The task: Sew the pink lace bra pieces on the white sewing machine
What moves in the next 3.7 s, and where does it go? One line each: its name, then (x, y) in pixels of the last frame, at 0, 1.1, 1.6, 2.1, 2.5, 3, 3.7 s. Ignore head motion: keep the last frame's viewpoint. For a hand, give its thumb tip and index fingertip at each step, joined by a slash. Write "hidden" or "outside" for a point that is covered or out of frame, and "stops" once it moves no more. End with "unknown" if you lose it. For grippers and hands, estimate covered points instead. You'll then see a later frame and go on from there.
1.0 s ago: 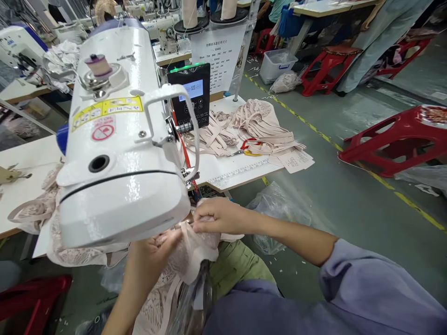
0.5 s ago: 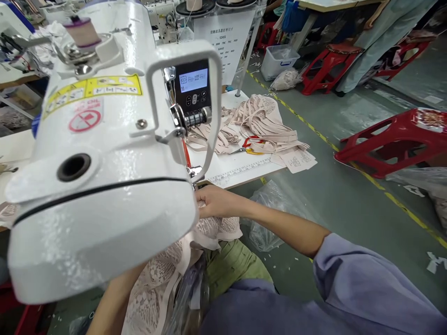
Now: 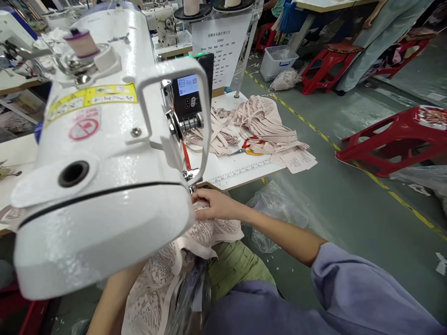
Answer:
pink lace bra: (192, 238) (235, 287) (195, 255) (198, 247) (198, 245) (199, 243) (212, 228)
left hand: (151, 224)/(148, 234) (218, 289)/(213, 260) (169, 230)/(168, 242) (159, 230)/(161, 238) (174, 258)/(156, 239) (185, 264)/(178, 246) (197, 257)/(192, 240)

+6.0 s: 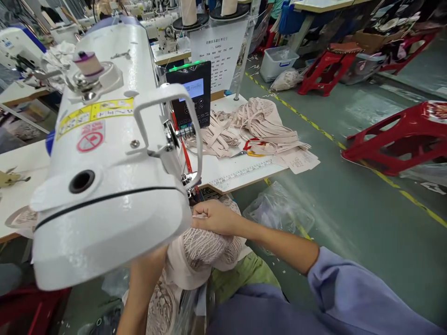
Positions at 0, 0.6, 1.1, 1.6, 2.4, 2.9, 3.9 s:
pink lace bra: (199, 249) (192, 251) (206, 248) (238, 312) (206, 257) (193, 235) (196, 231)
left hand: (168, 229)/(163, 245) (160, 233)/(156, 249) (160, 233)/(157, 236) (246, 310)/(228, 287) unknown
right hand: (186, 225)/(201, 224) (217, 261)/(211, 255) (236, 241)/(233, 250) (240, 322)/(228, 323) unknown

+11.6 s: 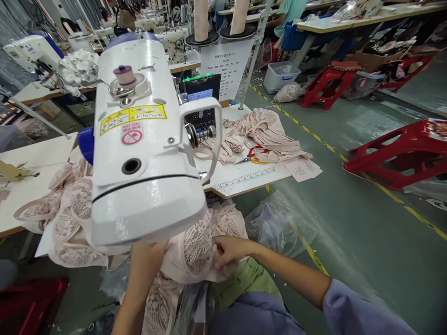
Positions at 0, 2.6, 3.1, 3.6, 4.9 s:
pink lace bra: (194, 248) hidden (191, 240) (209, 232) (198, 250)
right hand: (217, 265)/(202, 254) (194, 220)/(198, 213) (217, 230)/(200, 223) (237, 217)/(230, 220) unknown

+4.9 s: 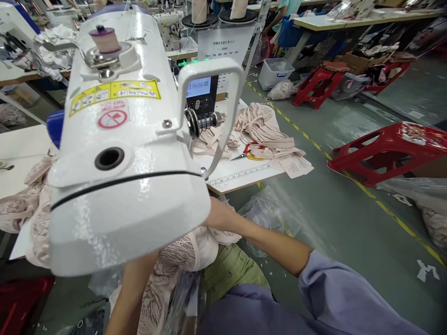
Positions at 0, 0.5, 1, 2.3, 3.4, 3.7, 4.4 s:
pink lace bra: (192, 248) (190, 245) (193, 243) (225, 211) stops
pink lace bra: hidden (135, 313) (135, 313) outside (197, 247) (196, 245) (203, 243)
left hand: (160, 226)/(159, 234) (161, 255)/(150, 236) unknown

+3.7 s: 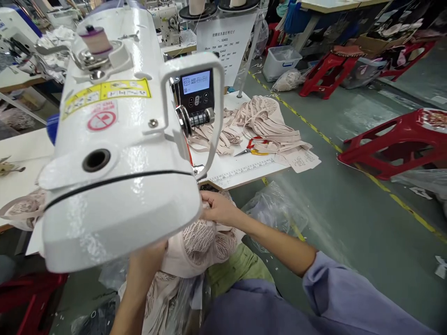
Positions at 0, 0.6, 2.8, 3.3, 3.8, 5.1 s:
pink lace bra: (197, 242) (204, 240) (187, 237) (197, 228) (235, 285) (192, 245)
left hand: (165, 230)/(163, 241) (166, 228)/(161, 247) (161, 223)/(153, 234) (163, 224)/(160, 235) (228, 287)/(221, 260) (163, 228)/(157, 229)
right hand: (191, 220)/(191, 207) (225, 235)/(220, 239) (206, 210)/(192, 206) (218, 213)/(207, 208) (229, 279)/(221, 275) unknown

